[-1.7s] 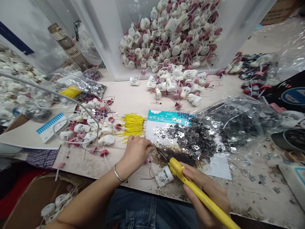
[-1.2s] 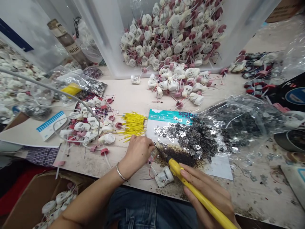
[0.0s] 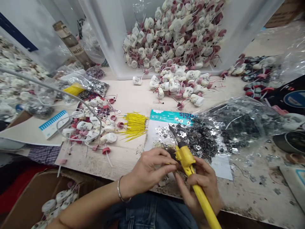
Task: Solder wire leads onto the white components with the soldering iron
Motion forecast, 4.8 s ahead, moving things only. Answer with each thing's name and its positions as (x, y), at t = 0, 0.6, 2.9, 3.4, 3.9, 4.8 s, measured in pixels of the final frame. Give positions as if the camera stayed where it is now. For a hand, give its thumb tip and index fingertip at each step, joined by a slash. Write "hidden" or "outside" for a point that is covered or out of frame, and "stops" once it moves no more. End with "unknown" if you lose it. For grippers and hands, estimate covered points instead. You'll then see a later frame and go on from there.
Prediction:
yellow soldering iron: (193, 177) (180, 181) hidden hidden (187, 186) (192, 170)
white component with pink cap: (167, 175) (167, 175) (161, 162) (161, 162) (162, 163) hidden
left hand: (177, 168)/(178, 168) (144, 169)/(152, 167) (153, 170)/(156, 174) (154, 170)/(157, 174) (153, 169)/(156, 174) (68, 190)/(65, 194)
right hand: (179, 172)/(182, 182) (176, 178)/(173, 181) unknown

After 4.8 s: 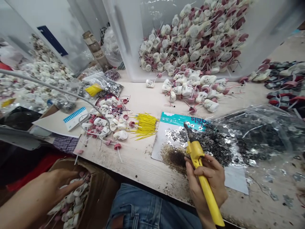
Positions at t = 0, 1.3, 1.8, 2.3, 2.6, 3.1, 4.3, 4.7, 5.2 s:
yellow soldering iron: (202, 175) (227, 181) (221, 173) (244, 187) (233, 184) (232, 187) (191, 175) (211, 181) (224, 188)
white component with pink cap: (201, 97) (201, 97) (200, 93) (199, 87) (185, 104) (192, 83) (173, 169) stops
white component with pink cap: (211, 106) (211, 106) (211, 106) (211, 98) (188, 120) (184, 123) (184, 123) (183, 122) (179, 105)
left hand: (85, 176)/(82, 179) (185, 153)/(190, 153) (205, 104)/(209, 102) (201, 98)/(201, 90) (187, 108)/(186, 107) (189, 87)/(192, 85) (160, 156)/(165, 174) (173, 131)/(181, 125) (179, 110)/(182, 103)
right hand: (188, 162)/(193, 172) (212, 168)/(216, 178) (212, 171)/(212, 180) (226, 181)/(232, 200) (218, 174)/(224, 192) (220, 178)/(223, 193) (183, 168)/(185, 175) (197, 170)/(202, 180) (206, 175)/(214, 188)

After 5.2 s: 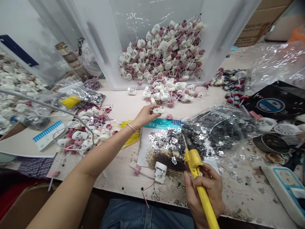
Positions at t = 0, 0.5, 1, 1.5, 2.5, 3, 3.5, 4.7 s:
yellow soldering iron: (199, 182) (198, 184) (176, 182) (175, 187) hidden hidden hidden (191, 191)
white component with pink cap: (160, 172) (160, 172) (161, 171) (159, 171) (162, 169) (162, 169) (161, 170) (161, 180)
white component with pink cap: (158, 111) (165, 117) stops
left hand: (159, 115)/(161, 108) (153, 137)/(161, 137) (146, 200)/(145, 203) (150, 180)/(151, 181) (155, 177)/(155, 181) (156, 177)/(155, 181) (159, 183)/(156, 174) (159, 161)/(160, 158)
right hand: (185, 174)/(192, 184) (187, 177)/(192, 189) (166, 173)/(169, 179) (159, 183)/(167, 195) unknown

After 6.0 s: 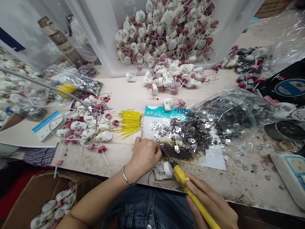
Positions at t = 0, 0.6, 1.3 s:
yellow soldering iron: (189, 189) (176, 179) (208, 170)
left hand: (157, 149)/(156, 155) (149, 151)/(147, 156) (170, 147)/(168, 150)
right hand: (194, 196)/(189, 183) (168, 171)/(165, 171) (193, 156)/(196, 161)

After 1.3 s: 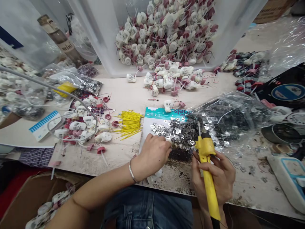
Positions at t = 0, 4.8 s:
left hand: (170, 149)/(167, 151) (160, 153)/(158, 155)

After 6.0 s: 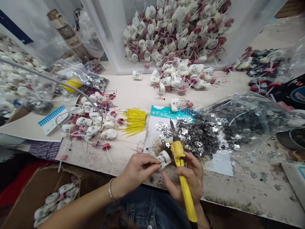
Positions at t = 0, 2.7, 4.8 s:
yellow soldering iron: (183, 174) (190, 186) (224, 178)
right hand: (166, 168)/(173, 174) (185, 193)/(182, 197) (203, 172)/(212, 190)

